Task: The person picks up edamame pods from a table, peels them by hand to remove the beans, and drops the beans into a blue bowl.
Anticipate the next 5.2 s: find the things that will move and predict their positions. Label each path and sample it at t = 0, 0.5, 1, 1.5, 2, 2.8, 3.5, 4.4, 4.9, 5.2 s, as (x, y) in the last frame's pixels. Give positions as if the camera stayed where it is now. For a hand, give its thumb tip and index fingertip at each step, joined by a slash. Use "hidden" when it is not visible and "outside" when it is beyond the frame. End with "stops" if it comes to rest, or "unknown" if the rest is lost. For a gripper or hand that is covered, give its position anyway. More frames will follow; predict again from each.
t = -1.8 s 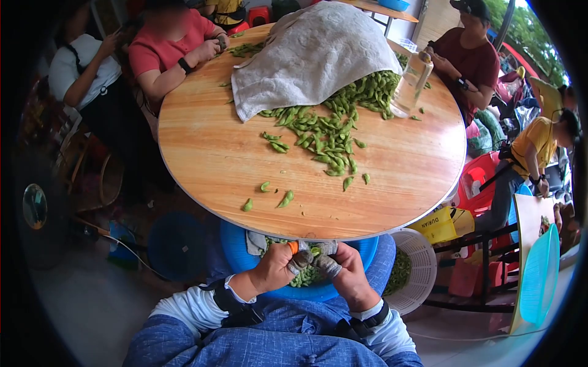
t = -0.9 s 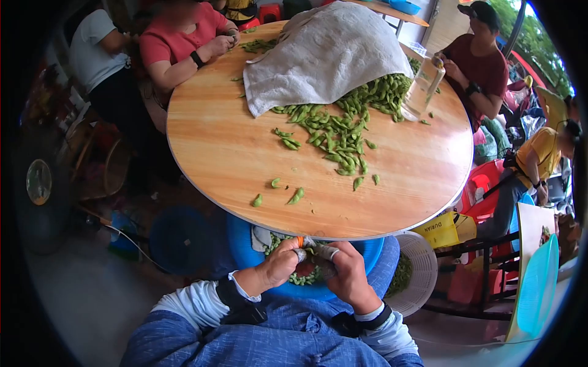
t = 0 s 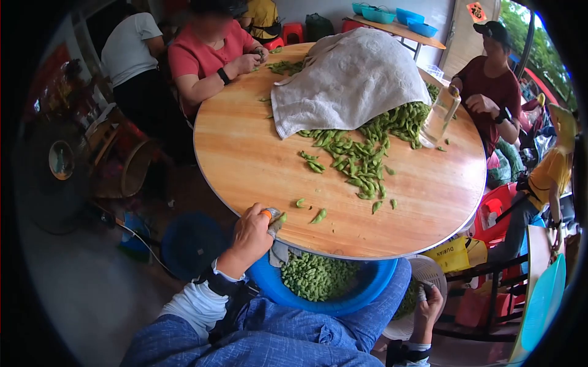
green edamame pod: (281, 218) (289, 218) (338, 261) (340, 266) (340, 267) (339, 268) (337, 272) hidden hidden hidden
short green edamame pod: (300, 203) (300, 203) (300, 203) (300, 203) (300, 203) (300, 203) (300, 203) (300, 203) (320, 200) hidden
left hand: (276, 222)/(275, 213) (286, 220)/(282, 215) (331, 265)/(330, 263) (335, 270)/(334, 268) (332, 272)/(334, 270) (325, 278)/(337, 261) (328, 275)/(335, 268) (298, 198)/(305, 188) (294, 276)/(305, 269) (304, 206)/(307, 198)
right hand: (419, 289)/(420, 283) (352, 275)/(352, 265) (347, 271)/(337, 263) (348, 275)/(339, 268) (342, 275)/(337, 267) (346, 275)/(339, 265) (339, 281)/(338, 274) (427, 278)/(426, 272) (306, 226)/(306, 218) (401, 203)/(402, 200)

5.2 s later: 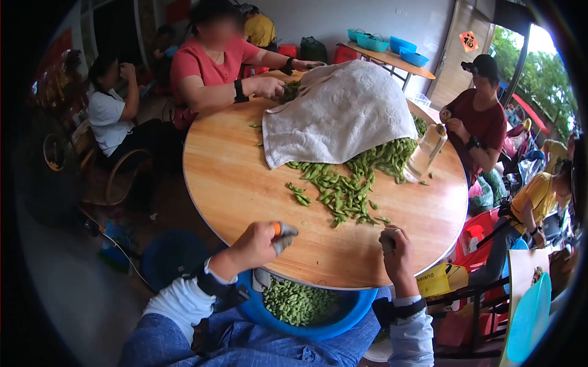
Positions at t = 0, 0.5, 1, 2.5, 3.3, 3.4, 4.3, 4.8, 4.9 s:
green edamame pod: hidden hidden (309, 197) hidden (326, 202) (326, 202) (331, 201) stops
left hand: (292, 240)/(295, 233) (308, 200)/(312, 194) (305, 187)/(301, 183) (314, 181)/(317, 178) (323, 197)/(327, 184) (324, 197)/(327, 184) (322, 190)/(327, 202) (328, 198)/(325, 200) (330, 199)/(328, 198)
right hand: (384, 238)/(385, 235) (350, 192)/(348, 188) (334, 200)/(334, 194) (327, 196)/(326, 191) (331, 199)/(328, 201) (331, 199)/(328, 201) (336, 198)/(333, 196) stops

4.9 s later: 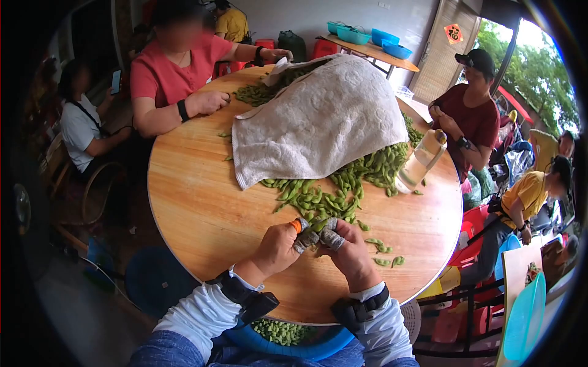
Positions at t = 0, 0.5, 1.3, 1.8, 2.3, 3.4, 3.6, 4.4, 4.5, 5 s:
green edamame pod: (317, 227) (311, 228) (304, 223) (404, 206) stops
green edamame pod: hidden hidden hidden hidden (314, 234) (319, 330) (315, 330) (314, 335) (308, 338) (305, 338)
left hand: (313, 234)/(310, 230) (298, 220)/(309, 232) (300, 229)/(307, 227) (300, 240)/(300, 236) (313, 239)/(314, 234) (309, 337)/(319, 331) (305, 336)/(314, 324) (310, 342)/(313, 341) (312, 344)/(315, 338) (300, 340)/(300, 341)
right hand: (323, 232)/(320, 230) (313, 241)/(313, 234) (313, 237)/(310, 230) (362, 214)/(358, 208) (319, 235)/(315, 232) (324, 336)/(318, 326) (325, 334)/(319, 325) (319, 343)/(314, 334) (317, 343)/(312, 336) (309, 341)/(305, 339)

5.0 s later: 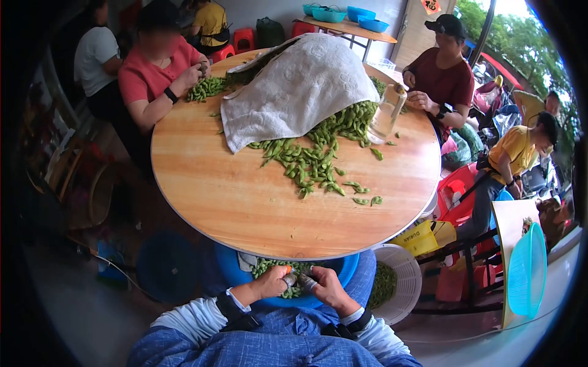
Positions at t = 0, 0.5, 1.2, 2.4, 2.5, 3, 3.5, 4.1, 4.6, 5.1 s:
green edamame pod: (300, 278) (349, 271) hidden hidden hidden hidden hidden hidden hidden hidden
green edamame pod: hidden hidden hidden hidden hidden (332, 207) (351, 198) (341, 212) (314, 243) (322, 246)
left hand: (294, 279)/(295, 281) (285, 278)/(284, 265) (283, 287)/(288, 282) (343, 188)/(345, 187) (341, 185)/(342, 185) (328, 208)/(329, 205) (346, 208)/(346, 196) (341, 212)/(342, 205) (308, 235)/(313, 243) (318, 249)/(317, 258)
right hand: (303, 280)/(300, 279) (356, 272)/(357, 268) (344, 176)/(347, 176) (401, 264)/(400, 258) (390, 254)/(389, 247) (346, 224)/(345, 211) (390, 258)/(391, 251) (349, 241)/(349, 228) (333, 252)/(324, 231) (331, 253)/(323, 247)

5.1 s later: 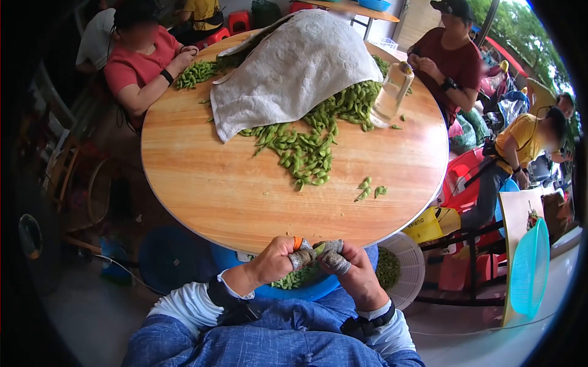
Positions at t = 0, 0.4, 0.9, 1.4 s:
green edamame pod: (318, 250) (318, 251) (307, 244) (303, 241)
left hand: (313, 253)/(313, 262) (312, 255)/(310, 266) (302, 255)/(300, 246) (299, 235)/(304, 241)
right hand: (328, 257)/(319, 250) (325, 256)/(317, 250) (315, 249)/(309, 246) (313, 250)/(311, 244)

